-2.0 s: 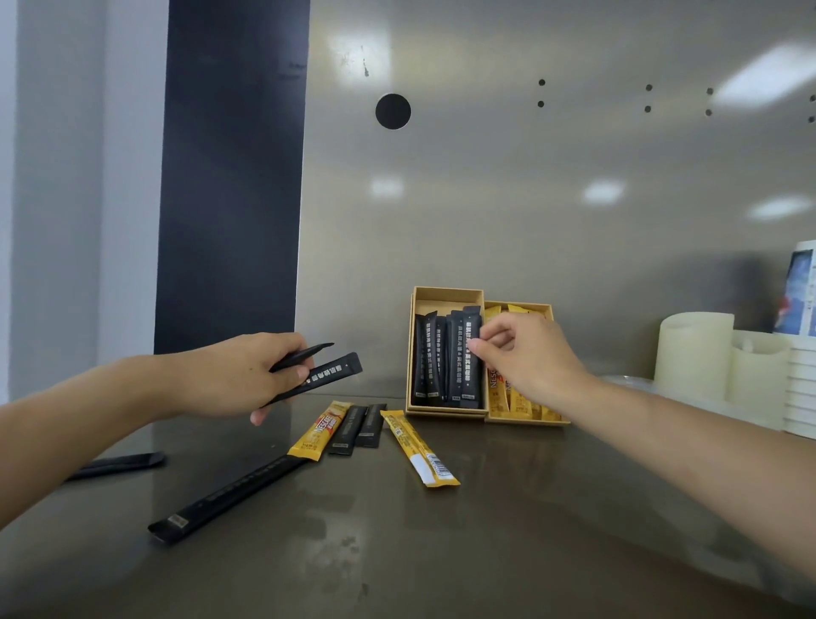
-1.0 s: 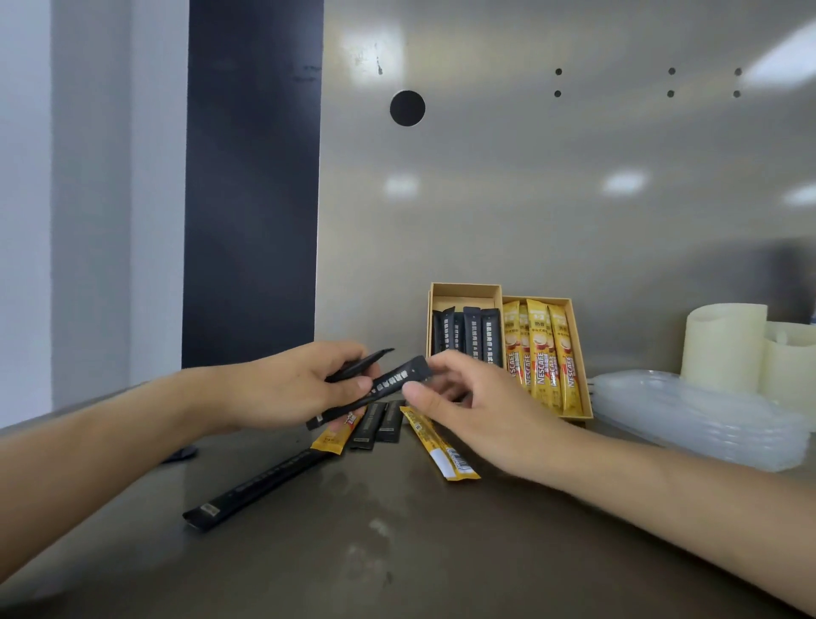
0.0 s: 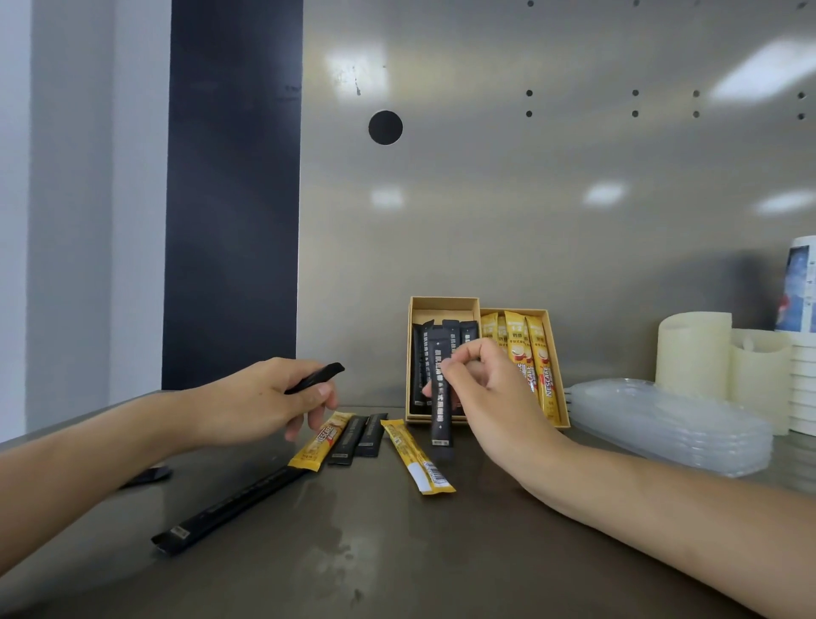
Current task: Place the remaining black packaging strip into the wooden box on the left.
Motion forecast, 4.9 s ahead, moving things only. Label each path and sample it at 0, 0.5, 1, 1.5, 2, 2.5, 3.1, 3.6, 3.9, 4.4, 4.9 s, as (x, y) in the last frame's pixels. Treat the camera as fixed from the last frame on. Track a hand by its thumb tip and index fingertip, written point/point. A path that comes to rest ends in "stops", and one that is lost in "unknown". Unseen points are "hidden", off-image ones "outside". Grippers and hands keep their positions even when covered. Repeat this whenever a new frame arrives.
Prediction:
black stick packet: (441, 387) (454, 387) (470, 384) (453, 389) (434, 357) stops
black stick packet: (310, 380) (306, 383) (305, 384) (305, 385) (304, 391) (306, 389) (314, 389) (317, 397) (337, 395) (345, 398) (377, 402)
left hand: (327, 386)/(333, 409) (323, 389)/(328, 413) (322, 390)/(325, 414) (323, 389)/(324, 414) (321, 393)/(321, 416) (323, 391)/(323, 413) (338, 393)/(317, 424) (342, 370)/(336, 391) (334, 365)/(336, 365) (334, 364)/(334, 372) (378, 377)/(370, 382)
right hand: (445, 361)/(447, 366) (443, 384)/(442, 374) (458, 356)/(447, 374) (446, 374)/(436, 391) (437, 349)/(443, 345) (434, 355)/(446, 387) (423, 353)/(441, 391) (410, 387)/(427, 426) (430, 416)/(418, 425) (416, 418)/(407, 402) (377, 422)/(384, 412)

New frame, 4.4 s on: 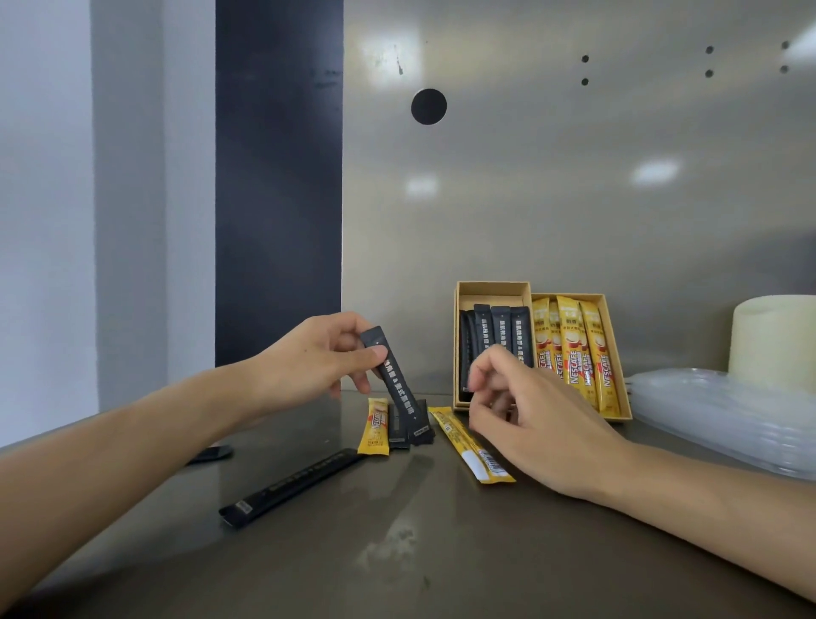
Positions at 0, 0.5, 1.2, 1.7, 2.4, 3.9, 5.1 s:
black stick packet: (395, 383) (432, 387) (500, 354) (467, 350) stops
black stick packet: (209, 454) (209, 454) (209, 454) (209, 454) (209, 454) (263, 435) (437, 376)
left hand: (384, 348)/(384, 356) (432, 361)/(423, 367) (356, 400)/(369, 401) (356, 405)/(362, 408) (356, 409)/(352, 414) (315, 429)/(323, 425) (423, 359)/(425, 358)
right hand: (469, 404)/(460, 388) (432, 407)/(437, 397) (500, 352)/(503, 366) (467, 345)/(474, 365) (524, 411)/(521, 412) (489, 423)/(500, 438) (464, 420)/(469, 429)

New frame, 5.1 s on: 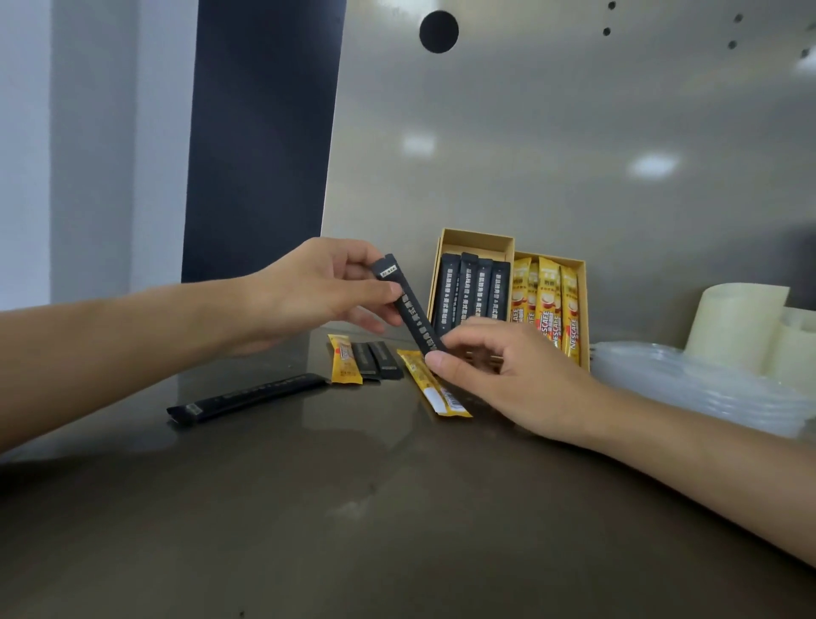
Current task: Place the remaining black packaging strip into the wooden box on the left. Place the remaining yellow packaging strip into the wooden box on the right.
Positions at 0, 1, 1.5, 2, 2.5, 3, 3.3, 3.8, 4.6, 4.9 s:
black stick packet: (411, 310) (484, 327) (519, 305) (480, 293) (487, 286) stops
yellow Nescafe stick packet: (432, 385) (432, 385) (432, 385) (432, 385) (432, 385) (432, 385) (434, 385) (443, 372) (481, 317) (483, 316)
left hand: (398, 294)/(401, 295) (379, 330)/(374, 330) (371, 325)/(368, 328) (362, 327)/(362, 332) (347, 326)/(345, 330) (349, 324)/(341, 329) (355, 331)/(337, 336) (355, 327)/(337, 340) (368, 313)/(357, 330) (367, 316)/(349, 336)
right hand: (432, 356)/(435, 368) (474, 325)/(482, 335) (515, 311)/(510, 318) (476, 289)/(489, 275) (477, 308)/(480, 311) (429, 346)/(437, 360) (416, 366)/(428, 351) (445, 367)/(442, 362) (479, 309)/(475, 309) (484, 310)/(480, 315)

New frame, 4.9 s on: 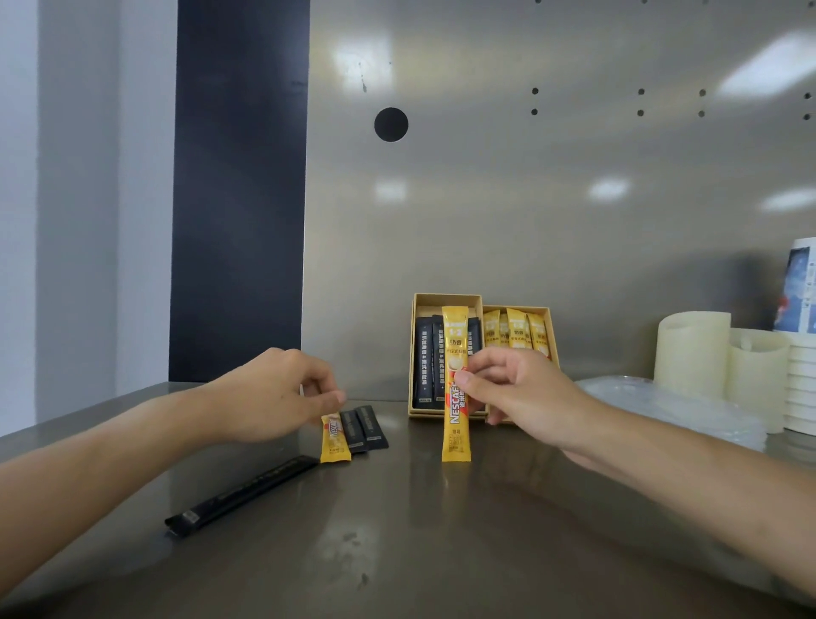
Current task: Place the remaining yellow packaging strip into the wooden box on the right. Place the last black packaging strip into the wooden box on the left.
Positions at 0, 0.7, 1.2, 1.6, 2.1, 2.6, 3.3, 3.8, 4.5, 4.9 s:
yellow Nescafe stick packet: (455, 384) (546, 361) (536, 363) stops
yellow Nescafe stick packet: (334, 435) (334, 435) (334, 435) (334, 435) (350, 381) (425, 396) (526, 347) (496, 361) (495, 350) (495, 350)
black stick packet: (243, 494) (243, 494) (243, 494) (243, 494) (243, 494) (243, 494) (243, 494) (243, 494) (231, 488) (303, 402)
left hand: (349, 391)/(334, 413) (343, 412)/(317, 430) (313, 413)/(280, 433) (351, 406)/(272, 455) (352, 395)/(320, 406) (421, 404)/(409, 425) (357, 390)/(343, 409) (337, 396)/(323, 411) (305, 472)/(265, 469) (341, 355)/(321, 368)
right hand: (457, 374)/(455, 377) (539, 358)/(546, 361) (519, 349)/(523, 350) (435, 408)/(433, 412) (424, 419)/(424, 423) (433, 376)/(424, 377) (522, 334)/(527, 330) (496, 352)/(507, 347) (451, 398)/(450, 403) (452, 414)/(436, 397)

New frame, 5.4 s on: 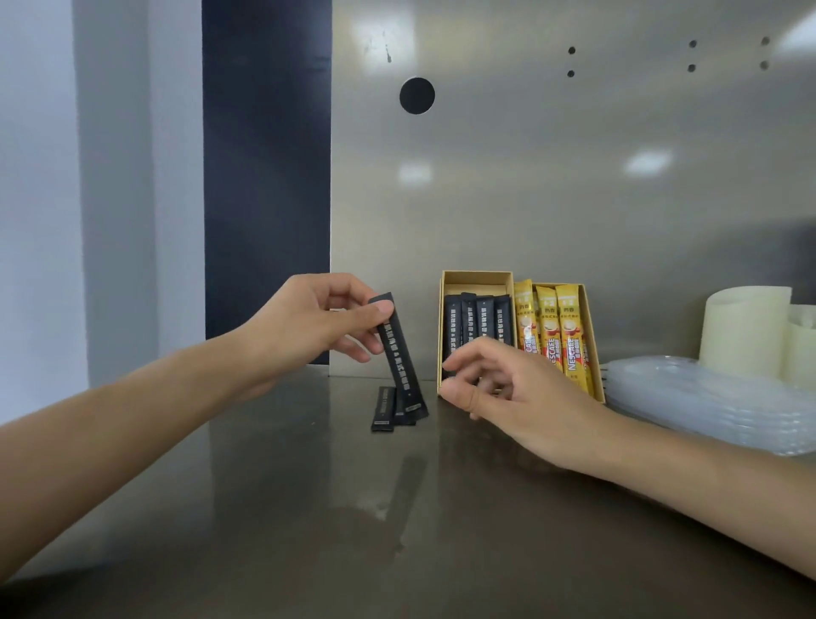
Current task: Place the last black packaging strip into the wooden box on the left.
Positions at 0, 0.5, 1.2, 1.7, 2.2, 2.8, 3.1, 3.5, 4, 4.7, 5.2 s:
black stick packet: (398, 356) (450, 362) (506, 340) (506, 341) (507, 322) (507, 322) (507, 322) (507, 322) (507, 322) (507, 322) hidden
black stick packet: (384, 408) (384, 408) (384, 408) (384, 408) (378, 402) (393, 347) (426, 368) (499, 367) (503, 356) (510, 334) (466, 333)
black stick packet: (403, 412) (403, 412) (403, 412) (403, 412) (403, 412) (403, 412) (403, 412) (403, 412) (393, 407) (384, 390) (374, 370)
left hand: (390, 309)/(381, 324) (405, 317)/(406, 330) (395, 396)/(387, 402) (387, 390)/(381, 389) (379, 403)/(381, 406) (391, 356)/(387, 353) (420, 388)/(410, 369) (420, 412)/(435, 388) (379, 407)/(380, 395) (377, 398)/(371, 397) (368, 377)/(357, 378)
right hand: (444, 387)/(441, 368) (443, 372)/(449, 373) (503, 342)/(514, 352) (504, 336)/(517, 357) (457, 379)/(473, 396) (451, 372)/(458, 401) (462, 339)/(449, 374) (496, 324)/(490, 350) (493, 348)/(496, 360) (502, 331)/(511, 334) (463, 324)/(470, 339)

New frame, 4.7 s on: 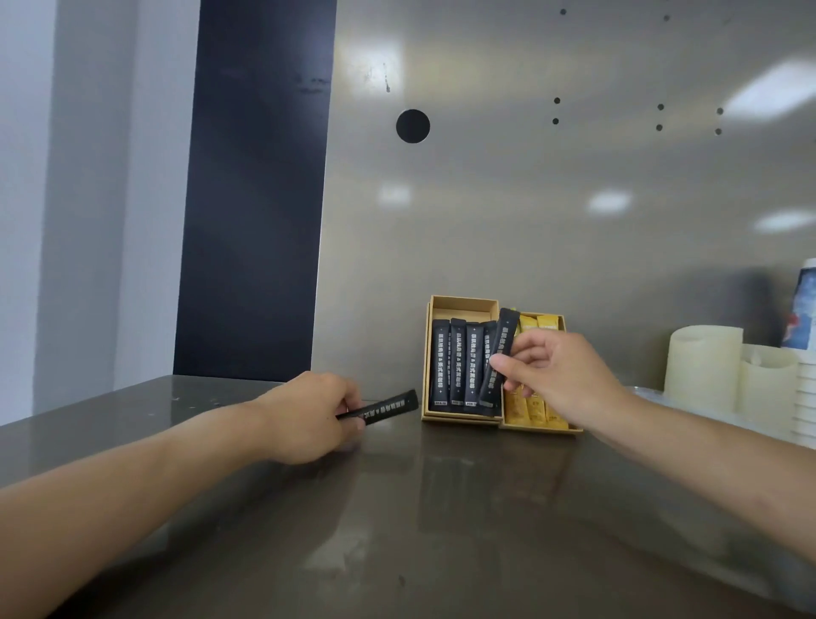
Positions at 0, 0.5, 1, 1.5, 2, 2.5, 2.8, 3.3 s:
black stick packet: (498, 361) (454, 358) stops
black stick packet: (370, 412) (360, 392) (362, 387) (418, 378) (470, 391) (498, 358) (477, 365) (472, 365)
left hand: (364, 421)/(357, 419) (356, 399)/(344, 399) (361, 394)/(343, 399) (400, 406)/(388, 411) (409, 409)/(395, 422) (378, 383)/(365, 404) stops
right hand: (491, 358)/(500, 361) (451, 349)/(457, 364) (455, 345)/(468, 373) (441, 382)/(451, 405) (465, 373)/(462, 386) (494, 344)/(493, 350) (472, 356)/(485, 337) (468, 361)/(479, 332)

